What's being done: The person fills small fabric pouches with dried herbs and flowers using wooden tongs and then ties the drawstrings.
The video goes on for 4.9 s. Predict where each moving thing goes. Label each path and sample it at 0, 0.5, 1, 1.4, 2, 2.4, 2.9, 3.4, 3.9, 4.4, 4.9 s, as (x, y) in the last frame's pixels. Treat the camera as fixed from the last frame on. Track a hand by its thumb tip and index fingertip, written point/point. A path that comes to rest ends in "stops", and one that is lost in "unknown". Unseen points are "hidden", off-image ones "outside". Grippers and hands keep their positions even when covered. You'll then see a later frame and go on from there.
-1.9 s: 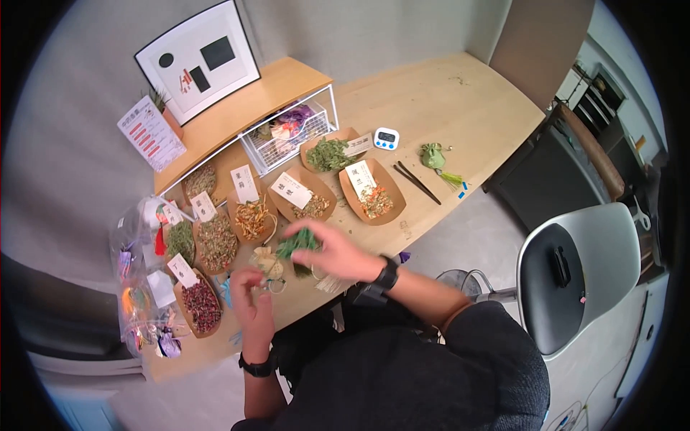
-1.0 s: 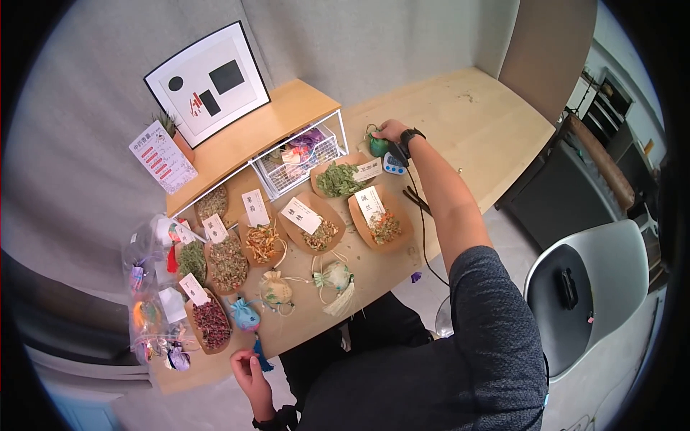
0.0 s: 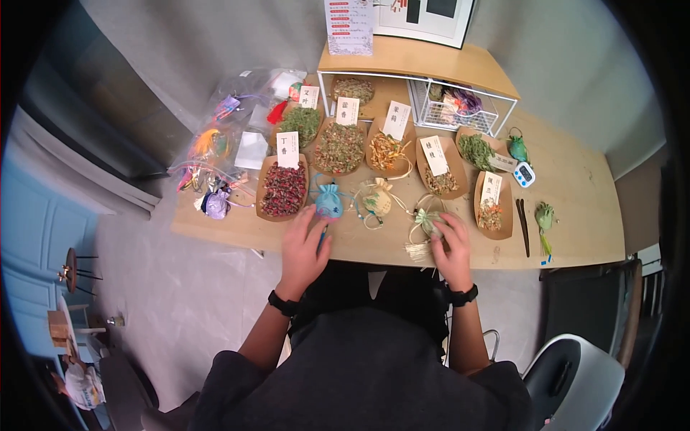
left hand: (327, 238)/(326, 219) (346, 232)/(337, 204) (347, 232)/(341, 202) (344, 234)/(338, 206) (344, 235)/(338, 207) (344, 235)/(337, 207) (342, 235)/(333, 207) (341, 235)/(332, 207) (339, 237)/(330, 212) (221, 210)/(206, 197) (228, 222)/(215, 208)
right hand: (436, 236)/(437, 224) (426, 233)/(431, 213) (428, 235)/(435, 213) (424, 239)/(438, 219) (435, 234)/(443, 223) (433, 234)/(440, 222) (429, 231)/(434, 223) (428, 231)/(433, 222) (421, 234)/(429, 221) (424, 233)/(432, 222) (288, 242)/(279, 226)

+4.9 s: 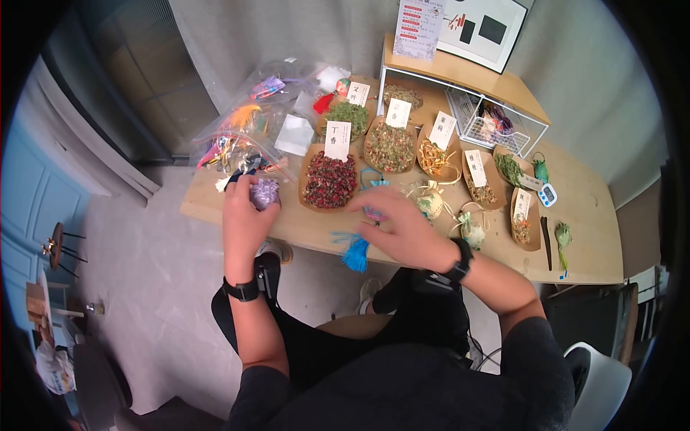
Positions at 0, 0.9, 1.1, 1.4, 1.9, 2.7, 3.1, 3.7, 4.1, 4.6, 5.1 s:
lavender drawstring pouch: (264, 193) (293, 184) (298, 177) (300, 181) (302, 184) (303, 197) (306, 197) (307, 196) (284, 186) (310, 173) (324, 163)
left hand: (271, 203)/(258, 184) (299, 194)/(286, 174) (294, 191)/(283, 183) (296, 193)/(290, 200) (291, 198)/(285, 204) (299, 200)/(288, 198) (298, 204)/(287, 184) (328, 226)/(304, 163) (311, 208)/(300, 173) (295, 174)/(303, 157) (310, 153)/(324, 134)
right hand: (361, 228)/(353, 209) (312, 185)/(307, 187) (317, 179)/(317, 182) (317, 185)/(320, 182) (322, 184)/(326, 183) (315, 195)/(315, 185) (325, 192)/(317, 177) (324, 183)/(320, 178) (326, 166)/(315, 153) (397, 125)/(387, 104) (470, 120)/(462, 98)

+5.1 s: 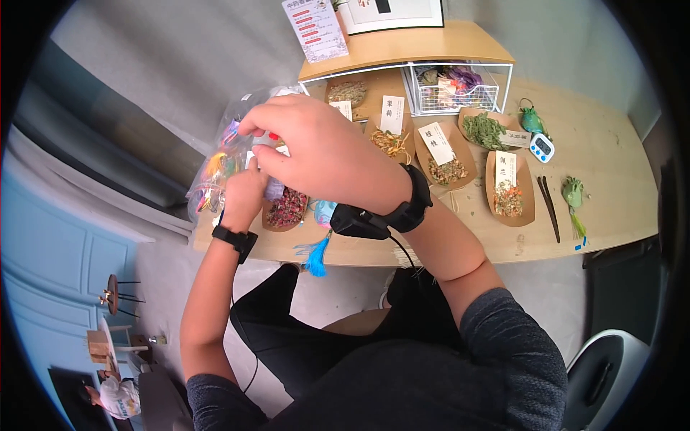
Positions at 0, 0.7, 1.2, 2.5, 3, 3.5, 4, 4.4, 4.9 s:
lavender drawstring pouch: (274, 189) (265, 187) hidden (252, 193) (242, 190) (246, 194) (246, 202) (248, 201) (251, 194)
dark wooden tongs: (549, 207) (549, 207) (549, 207) (253, 187) (252, 178) (251, 184) (240, 191) (243, 190) (256, 188)
left hand: (256, 186)/(261, 167) (252, 186)/(262, 167) (261, 181)/(261, 164) (260, 191)/(233, 182) (248, 192)/(230, 179) (255, 196)/(232, 181) (253, 197)/(233, 188) (256, 198)/(236, 189) (255, 196)/(238, 185)
right hand: (265, 149)/(253, 133) (295, 121)/(286, 107) (304, 112)/(294, 103) (282, 194)/(267, 180) (272, 183)/(266, 177) (268, 187)/(264, 177) (262, 196)/(254, 189) (257, 208)/(253, 202) (257, 192)/(259, 187)

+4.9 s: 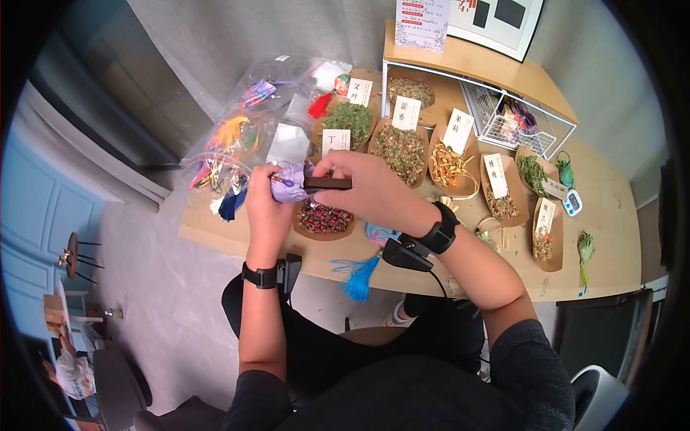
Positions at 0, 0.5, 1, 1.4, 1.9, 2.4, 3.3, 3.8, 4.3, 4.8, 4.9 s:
lavender drawstring pouch: (289, 183) (292, 184) (287, 181) (288, 183) (289, 184) (291, 185) (299, 187) (303, 191) (299, 192) (297, 199) (303, 199)
dark wooden tongs: (321, 183) (326, 182) (321, 183) (324, 178) (326, 176) (328, 174) (341, 178) (340, 180) (349, 174) (358, 173) (355, 163)
left hand: (293, 187)/(275, 168) (291, 189)/(277, 170) (291, 189)/(275, 169) (294, 190)/(276, 169) (295, 190)/(278, 168) (285, 186)/(281, 168) (294, 189)/(288, 168) (289, 195)/(293, 173) (293, 204)/(287, 178) (284, 208)/(284, 183) (287, 208)/(290, 183)
right hand: (322, 190)/(324, 182) (330, 188)/(329, 179) (323, 191)/(319, 178) (328, 185)/(325, 172) (326, 184)/(325, 171) (329, 175)/(329, 167) (329, 181)/(332, 185) (325, 188)/(330, 190) (349, 171)/(352, 175) (364, 163)/(370, 166) (361, 153)/(366, 152)

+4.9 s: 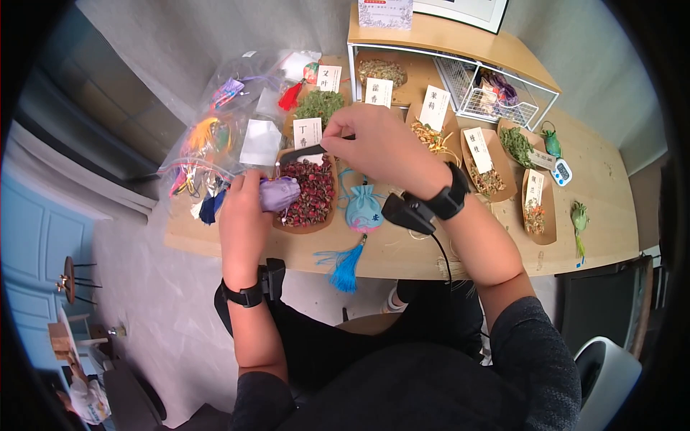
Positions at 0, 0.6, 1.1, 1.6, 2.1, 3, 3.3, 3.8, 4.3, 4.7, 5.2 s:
lavender drawstring pouch: (277, 194) (284, 196) (252, 187) (242, 208) (245, 216) (231, 207) (229, 230) (231, 231) (222, 234) stops
dark wooden tongs: (315, 150) (303, 186) (354, 143) (304, 199) (277, 205) (285, 184) (317, 131) (339, 118) (470, 47) (530, 49) (521, 49)
left hand: (263, 205)/(261, 179) (272, 210)/(266, 182) (261, 206)/(244, 170) (259, 211)/(237, 182) (256, 224)/(231, 183) (217, 189)/(215, 177) (219, 214)/(218, 202) (227, 228)/(222, 227) (266, 100)/(258, 96) (302, 70)/(293, 72) (303, 71)/(297, 73)
right hand: (328, 139)/(333, 137) (321, 175)/(325, 180) (371, 137)/(375, 132) (334, 210)/(346, 196) (313, 223)/(313, 214) (303, 193)/(303, 176) (340, 140)/(340, 121) (365, 126)/(369, 106) (493, 67)/(496, 56) (545, 71)/(544, 61) (536, 71)/(536, 60)

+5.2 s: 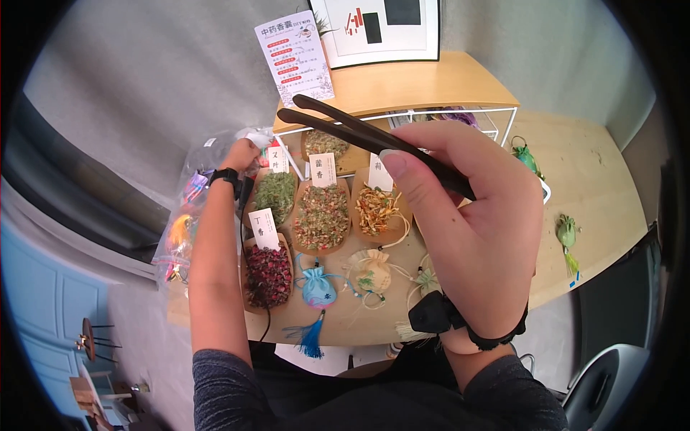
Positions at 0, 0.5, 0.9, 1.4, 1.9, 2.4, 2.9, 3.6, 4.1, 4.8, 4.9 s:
dark wooden tongs: (373, 140) (325, 113) (254, 196) (244, 217) (240, 235) (239, 237) (231, 271) (236, 242) (228, 266) (228, 277) (227, 281)
red and pink tasseled pouch: (263, 157) (203, 154) (211, 248) (212, 270) (215, 279) (217, 281) (220, 291) (219, 280) (222, 292) (223, 299) (222, 303)
left hand: (258, 152)/(255, 154) (188, 158)/(195, 159) (203, 247)/(209, 244) (214, 276)/(210, 270) (214, 276)/(210, 270) (213, 277)/(208, 270) (222, 289)/(222, 288) (221, 289)/(219, 292) (233, 286)/(222, 290) (228, 293)/(210, 281) (227, 296)/(206, 280)
right hand: (396, 165)/(404, 141) (300, 129)/(304, 111) (230, 222)/(237, 221) (232, 249)/(240, 258) (238, 264)/(251, 274) (241, 268)/(251, 272) (242, 281)/(245, 269) (242, 265)/(253, 254) (242, 279)/(243, 264) (248, 273)/(240, 262) (248, 279)/(240, 269)

